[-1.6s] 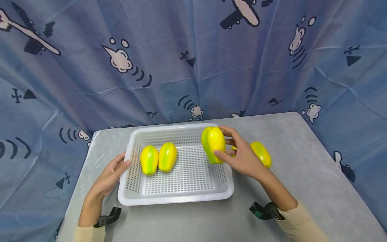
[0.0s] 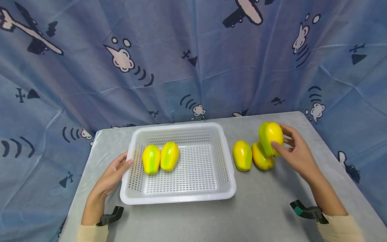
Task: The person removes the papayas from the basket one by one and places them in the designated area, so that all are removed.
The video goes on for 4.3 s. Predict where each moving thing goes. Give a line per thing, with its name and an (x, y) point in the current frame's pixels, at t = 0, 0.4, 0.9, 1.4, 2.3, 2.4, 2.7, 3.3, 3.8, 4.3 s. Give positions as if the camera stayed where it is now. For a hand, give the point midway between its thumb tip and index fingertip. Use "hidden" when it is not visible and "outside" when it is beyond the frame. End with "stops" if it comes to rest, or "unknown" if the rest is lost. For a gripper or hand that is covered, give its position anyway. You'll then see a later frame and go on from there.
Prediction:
yellow-green papaya: (272, 138) (276, 140) (277, 144) (277, 145) (276, 149) (276, 149) stops
right hand: (282, 133) (286, 134) (286, 139) (285, 140) (284, 142) (284, 142) (286, 141) (280, 137) (271, 137) (260, 139)

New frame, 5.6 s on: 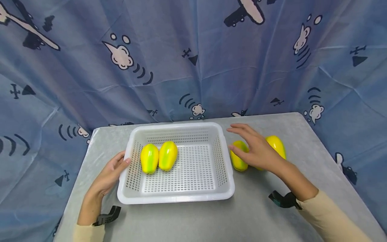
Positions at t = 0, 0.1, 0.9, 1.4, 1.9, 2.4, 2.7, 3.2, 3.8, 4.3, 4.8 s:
right hand: (235, 139) (233, 139) (218, 140) (210, 144) (194, 150) (183, 153) (178, 156) (171, 158) (173, 159) (177, 155) (176, 157)

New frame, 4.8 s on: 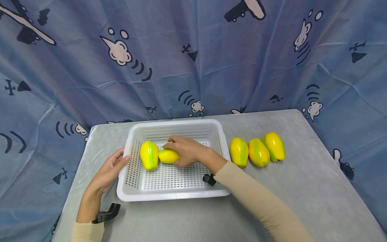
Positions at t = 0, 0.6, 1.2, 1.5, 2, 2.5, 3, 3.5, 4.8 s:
yellow-green papaya: (171, 156) (170, 156) (174, 157) (178, 154) (180, 153) (187, 153) (190, 151) (197, 149) (225, 153)
right hand: (176, 155) (175, 155) (179, 156) (182, 155) (184, 153) (191, 153) (196, 150) (203, 148) (234, 152)

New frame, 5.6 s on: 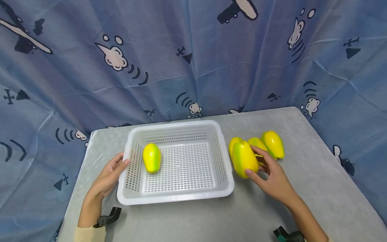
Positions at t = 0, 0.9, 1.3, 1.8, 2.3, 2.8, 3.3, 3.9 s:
yellow-green papaya: (245, 159) (253, 172) (255, 174) (254, 177) (255, 179) (254, 179) (254, 178) (249, 181)
right hand: (253, 158) (261, 169) (263, 171) (262, 173) (261, 174) (261, 173) (262, 173) (266, 170)

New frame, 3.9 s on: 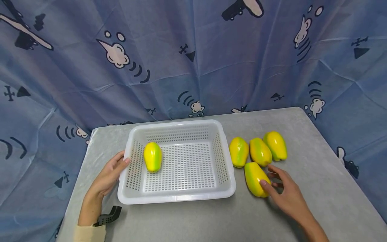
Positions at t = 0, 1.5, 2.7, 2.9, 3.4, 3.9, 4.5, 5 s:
right hand: (269, 172) (247, 156) (220, 149) (215, 150) (202, 149) (191, 150) (174, 148) (165, 149)

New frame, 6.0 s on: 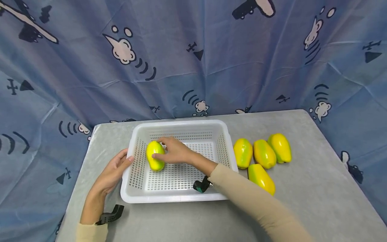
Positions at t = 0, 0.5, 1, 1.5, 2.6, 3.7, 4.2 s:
yellow-green papaya: (155, 156) (155, 156) (155, 158) (155, 159) (156, 154) (164, 153) (173, 154)
right hand: (161, 149) (158, 150) (157, 153) (158, 154) (160, 150) (167, 149) (176, 150)

